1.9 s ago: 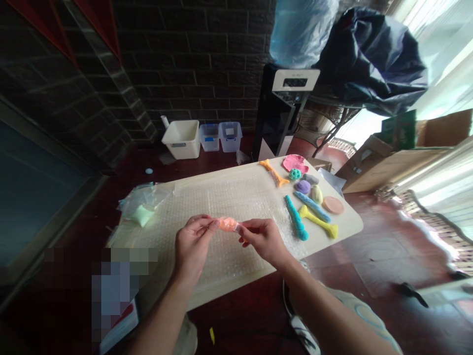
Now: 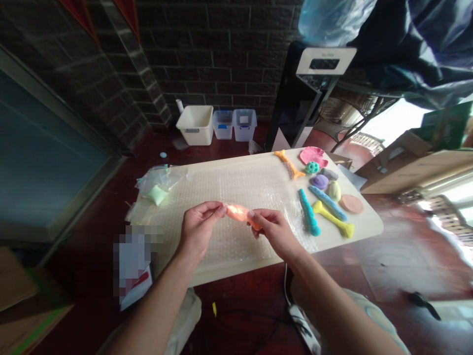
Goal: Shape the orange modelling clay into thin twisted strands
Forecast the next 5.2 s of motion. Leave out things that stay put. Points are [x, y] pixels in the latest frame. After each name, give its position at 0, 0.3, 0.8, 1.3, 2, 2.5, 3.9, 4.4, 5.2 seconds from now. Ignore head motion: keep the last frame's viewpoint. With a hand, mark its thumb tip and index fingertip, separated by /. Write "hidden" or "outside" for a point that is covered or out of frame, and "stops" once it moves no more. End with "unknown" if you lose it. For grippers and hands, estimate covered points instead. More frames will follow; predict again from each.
orange modelling clay in clear wrapper: [239, 214] [239, 217] [239, 213] [241, 211] [236, 211] [237, 214] [241, 246] [249, 227] [252, 226]
left hand: [228, 207]/[224, 205] [227, 208]/[224, 209] [226, 205]/[229, 205] [234, 212]/[231, 208] [225, 204]/[222, 206] [224, 203]/[223, 207] [244, 228]/[243, 234] [251, 228]/[252, 227] [246, 228]/[249, 223]
right hand: [249, 213]/[247, 226] [249, 215]/[249, 229] [245, 219]/[242, 219] [249, 214]/[243, 216] [243, 219]/[240, 217] [246, 215]/[245, 222] [246, 235]/[250, 236] [253, 221]/[257, 225] [263, 218]/[269, 237]

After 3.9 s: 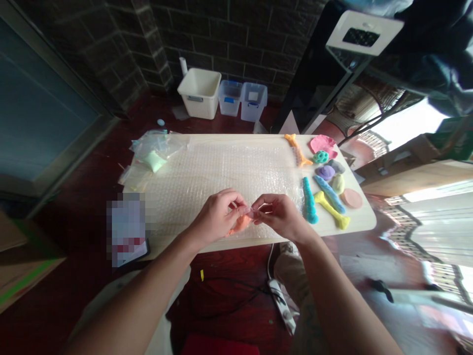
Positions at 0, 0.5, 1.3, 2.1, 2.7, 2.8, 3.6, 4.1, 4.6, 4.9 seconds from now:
orange modelling clay in clear wrapper: [241, 223] [252, 206] [254, 205] [255, 200] [251, 197] [252, 198] [248, 205] [255, 203] [250, 209] [254, 216]
left hand: [246, 207]/[245, 213] [255, 207]/[254, 207] [248, 207]/[251, 202] [251, 196]/[249, 199] [247, 195]/[246, 196] [247, 196]/[247, 195] [252, 206]/[248, 206] [256, 207]/[257, 201] [250, 196]/[250, 201] [253, 200]/[254, 204]
right hand: [248, 214]/[251, 215] [257, 200]/[261, 206] [268, 199]/[270, 218] [271, 191]/[271, 216] [268, 200]/[268, 212] [267, 200]/[265, 215] [261, 205]/[261, 224] [262, 209]/[265, 223] [258, 208]/[252, 209] [260, 206]/[254, 193]

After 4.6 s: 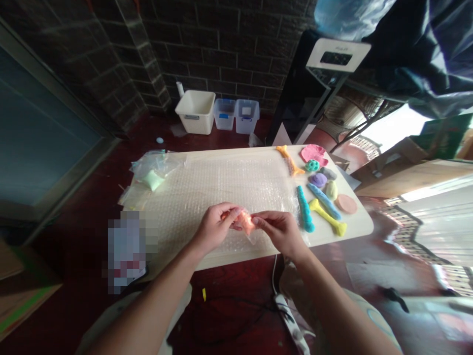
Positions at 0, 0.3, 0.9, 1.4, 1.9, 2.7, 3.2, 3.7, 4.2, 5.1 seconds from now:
orange modelling clay in clear wrapper: [245, 222] [249, 229] [237, 238] [241, 221] [238, 224] [237, 207] [252, 222] [247, 222] [243, 217] [244, 229]
left hand: [244, 210]/[246, 214] [247, 213]/[249, 217] [245, 217]/[246, 222] [253, 235]/[250, 216] [250, 230]/[246, 221] [249, 214]/[241, 208] [245, 212]/[244, 217] [240, 213]/[244, 215] [236, 209]/[236, 210] [243, 225]/[238, 221]
right hand: [253, 220]/[247, 222] [254, 219]/[248, 206] [247, 235]/[247, 235] [254, 222]/[254, 227] [248, 227]/[248, 230] [244, 224]/[243, 239] [258, 223]/[271, 247] [251, 234]/[262, 249] [252, 221]/[256, 233] [255, 224]/[260, 237]

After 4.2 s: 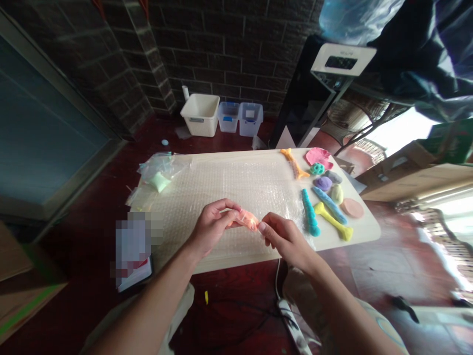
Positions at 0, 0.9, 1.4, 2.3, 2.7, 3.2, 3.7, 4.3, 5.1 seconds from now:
orange modelling clay in clear wrapper: [249, 220] [250, 231] [254, 233] [254, 214] [250, 219] [250, 218] [246, 215] [250, 209] [242, 213]
left hand: [242, 212]/[242, 212] [250, 228]/[244, 223] [254, 238]/[251, 229] [247, 210]/[248, 213] [248, 220]/[252, 220] [247, 217]/[248, 221] [239, 210]/[239, 217] [251, 217]/[257, 222] [253, 225]/[241, 238]
right hand: [259, 224]/[262, 236] [261, 227]/[266, 241] [262, 223]/[266, 231] [267, 206]/[258, 219] [260, 223]/[258, 241] [267, 213]/[272, 240] [257, 226]/[262, 197] [257, 217]/[262, 229] [251, 227]/[250, 245]

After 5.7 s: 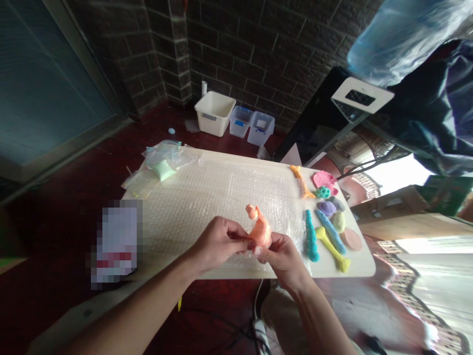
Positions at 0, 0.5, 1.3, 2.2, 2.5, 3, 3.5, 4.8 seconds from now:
orange modelling clay in clear wrapper: [259, 229] [256, 224] [258, 226] [261, 230] [260, 227] [261, 246] [257, 235] [244, 224]
left hand: [257, 246]/[250, 249] [251, 237]/[244, 255] [260, 240]/[258, 238] [254, 237]/[253, 240] [259, 238]/[254, 241] [264, 248]/[264, 245] [261, 234]/[261, 231] [259, 233]/[247, 232]
right hand: [253, 249]/[262, 258] [259, 239]/[259, 249] [262, 245]/[261, 258] [253, 236]/[243, 235] [253, 237]/[247, 238] [238, 255]/[248, 248] [236, 250]/[242, 246] [251, 245]/[253, 257]

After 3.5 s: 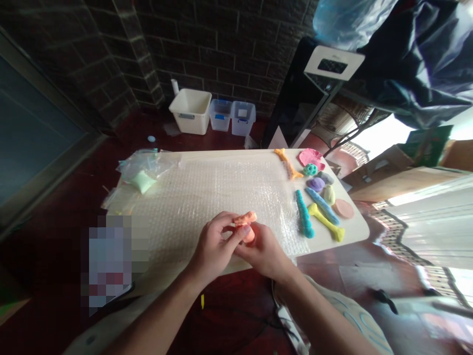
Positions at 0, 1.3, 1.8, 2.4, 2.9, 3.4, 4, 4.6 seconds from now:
orange modelling clay in clear wrapper: [247, 226] [231, 218] [241, 214] [249, 221] [250, 228] [241, 223] [239, 225] [244, 222]
left hand: [248, 225]/[250, 221] [246, 224]/[235, 225] [250, 226]/[247, 226] [247, 229]/[244, 234] [239, 222]/[237, 226] [233, 212]/[231, 212] [230, 214]/[224, 224] [229, 214]/[224, 226]
right hand: [228, 245]/[235, 240] [241, 237]/[245, 249] [250, 220]/[253, 237] [266, 212]/[258, 200] [252, 221]/[247, 218] [248, 226]/[247, 222] [240, 231]/[239, 230] [245, 225]/[242, 221]

